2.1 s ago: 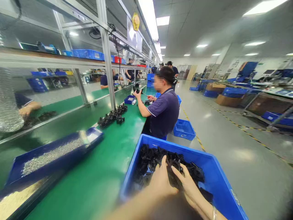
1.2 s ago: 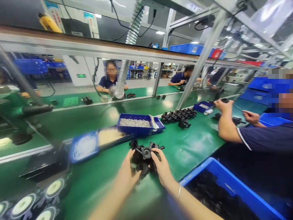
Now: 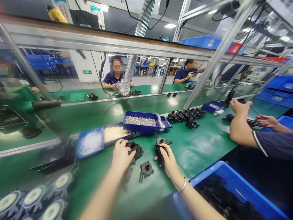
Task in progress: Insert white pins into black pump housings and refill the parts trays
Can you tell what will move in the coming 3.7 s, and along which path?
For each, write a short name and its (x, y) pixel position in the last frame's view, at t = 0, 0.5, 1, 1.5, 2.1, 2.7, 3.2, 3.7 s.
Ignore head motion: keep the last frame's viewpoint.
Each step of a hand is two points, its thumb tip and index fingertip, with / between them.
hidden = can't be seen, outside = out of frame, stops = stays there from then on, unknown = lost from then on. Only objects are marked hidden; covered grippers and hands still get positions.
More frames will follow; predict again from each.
bunch of black pump housings: (146, 158) (141, 157) (139, 161) (139, 167) (137, 159) (149, 154) stops
left hand: (122, 151)/(121, 154) (111, 163)/(106, 150) (116, 168)/(96, 150) (117, 174)/(99, 154) (110, 174)/(91, 154) (108, 173)/(94, 155) (108, 173)/(95, 155) (114, 176)/(98, 151)
right hand: (149, 149)/(148, 146) (149, 148)/(147, 145) (145, 147)/(144, 144) (141, 149)/(137, 145) (142, 150)/(137, 147) (181, 176)/(180, 173) (182, 207)/(185, 212) (200, 184)/(200, 181)

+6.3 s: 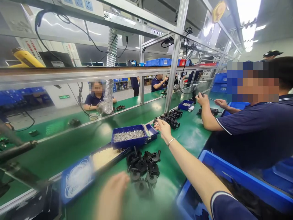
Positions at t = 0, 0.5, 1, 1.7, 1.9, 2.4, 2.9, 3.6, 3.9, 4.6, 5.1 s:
black pump housing: hidden hidden hidden hidden hidden hidden hidden (137, 183) (141, 186) (117, 191) (111, 188)
small white pin: (156, 123) (133, 175) (119, 194) (119, 196) (119, 196) (120, 197) (120, 198) (121, 210) (123, 196) (127, 176) (118, 191)
left hand: (111, 177)/(110, 175) (112, 200)/(115, 201) (105, 202)/(107, 204) (107, 198)/(109, 204) (107, 199)/(109, 203) (110, 201)/(109, 203) (108, 203)/(108, 203) (107, 202)/(108, 196) (134, 199)/(133, 186) (111, 198)/(107, 184) (93, 191)/(103, 185)
right hand: (144, 121)/(142, 121) (121, 169)/(121, 173) (107, 193)/(110, 199) (109, 197)/(110, 202) (110, 196)/(111, 201) (111, 197)/(113, 202) (111, 198)/(113, 204) (110, 213)/(113, 216) outside (118, 180)/(118, 186) (111, 197)/(111, 203)

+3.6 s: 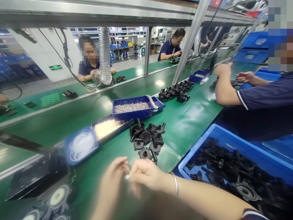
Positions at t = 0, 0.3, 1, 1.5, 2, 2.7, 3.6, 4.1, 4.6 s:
black pump housing: (145, 154) (149, 156) (123, 160) (116, 158) (117, 158) (121, 158) (109, 155) (103, 153) (104, 153)
small white pin: (128, 177) (130, 164) (132, 146) (124, 160) (124, 162) (126, 163) (106, 154) (102, 151) (107, 151)
left hand: (112, 168)/(113, 162) (139, 165)/(137, 154) (116, 164)/(112, 152) (98, 157)/(108, 152) (100, 159)/(110, 155) (111, 167)/(111, 154) (95, 157)/(100, 156) (91, 159)/(89, 156) (87, 165)/(81, 159)
right hand: (116, 180)/(119, 180) (118, 197)/(119, 195) (123, 150)/(123, 154) (116, 164)/(116, 168) (117, 166)/(117, 171) (118, 166)/(119, 172) (117, 158)/(118, 162) (117, 161)/(118, 166) (116, 163)/(118, 168)

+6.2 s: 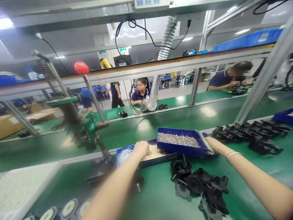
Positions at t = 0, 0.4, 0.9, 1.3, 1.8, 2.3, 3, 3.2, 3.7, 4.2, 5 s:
black pump housing: hidden hidden hidden hidden (217, 215) (217, 215) (217, 215) (214, 202) (172, 189) (168, 207) (167, 202)
small white pin: hidden (223, 135) (197, 209) (187, 203) (178, 199) (171, 208) (175, 207) (197, 182) (177, 197) (179, 202) (172, 203)
left hand: (139, 153)/(136, 152) (141, 141)/(140, 148) (166, 204)/(165, 197) (159, 202)/(159, 207) (152, 196)/(152, 201) (150, 194)/(153, 206) (158, 204)/(158, 202) (158, 203)/(156, 196) outside/(156, 185) (162, 210)/(159, 196) (162, 209)/(152, 186)
right hand: (188, 129)/(189, 133) (208, 130)/(205, 132) (176, 208)/(171, 204) (167, 202)/(167, 203) (162, 200)/(162, 204) (158, 209)/(155, 214) (162, 205)/(161, 212) (180, 183)/(178, 186) (172, 212)/(171, 207) (167, 208)/(163, 210) (164, 210)/(160, 211)

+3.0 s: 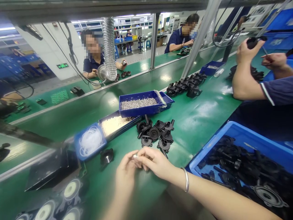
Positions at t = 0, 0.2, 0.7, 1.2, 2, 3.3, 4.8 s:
black pump housing: (164, 145) (161, 137) (135, 142) (132, 157) (131, 153) (121, 146) hidden
small white pin: (135, 156) (151, 129) (141, 146) (140, 152) (135, 154) (124, 142) hidden
left hand: (123, 159)/(125, 156) (123, 159)/(123, 153) (135, 168)/(121, 145) (127, 161)/(124, 152) (127, 161)/(119, 147) (112, 156)/(110, 147) (101, 129)/(100, 130)
right hand: (126, 158)/(126, 163) (139, 135)/(138, 138) (134, 159)/(133, 156) (129, 160)/(126, 163) (128, 160)/(126, 162) (124, 162)/(120, 154) (141, 97)/(142, 96)

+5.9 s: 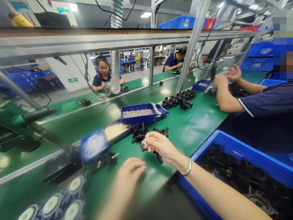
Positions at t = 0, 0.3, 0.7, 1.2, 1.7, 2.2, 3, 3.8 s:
black pump housing: (143, 143) (143, 143) (143, 143) (143, 143) (143, 143) (143, 143) (142, 144) (128, 160)
small white pin: (146, 139) (136, 156) (134, 161) (134, 162) (133, 161) (133, 162) (140, 142) (133, 151)
left hand: (133, 168)/(135, 169) (126, 164)/(128, 164) (124, 165)/(126, 166) (122, 167)/(125, 166) (121, 165)/(124, 165) (121, 165)/(123, 166) (123, 168)/(122, 158) (119, 160)/(116, 153)
right hand: (134, 140)/(134, 139) (127, 154)/(128, 156) (125, 159)/(129, 163) (125, 164)/(128, 167) (124, 162)/(127, 166) (125, 163)/(128, 167) (132, 143)/(132, 149) (126, 154)/(128, 160)

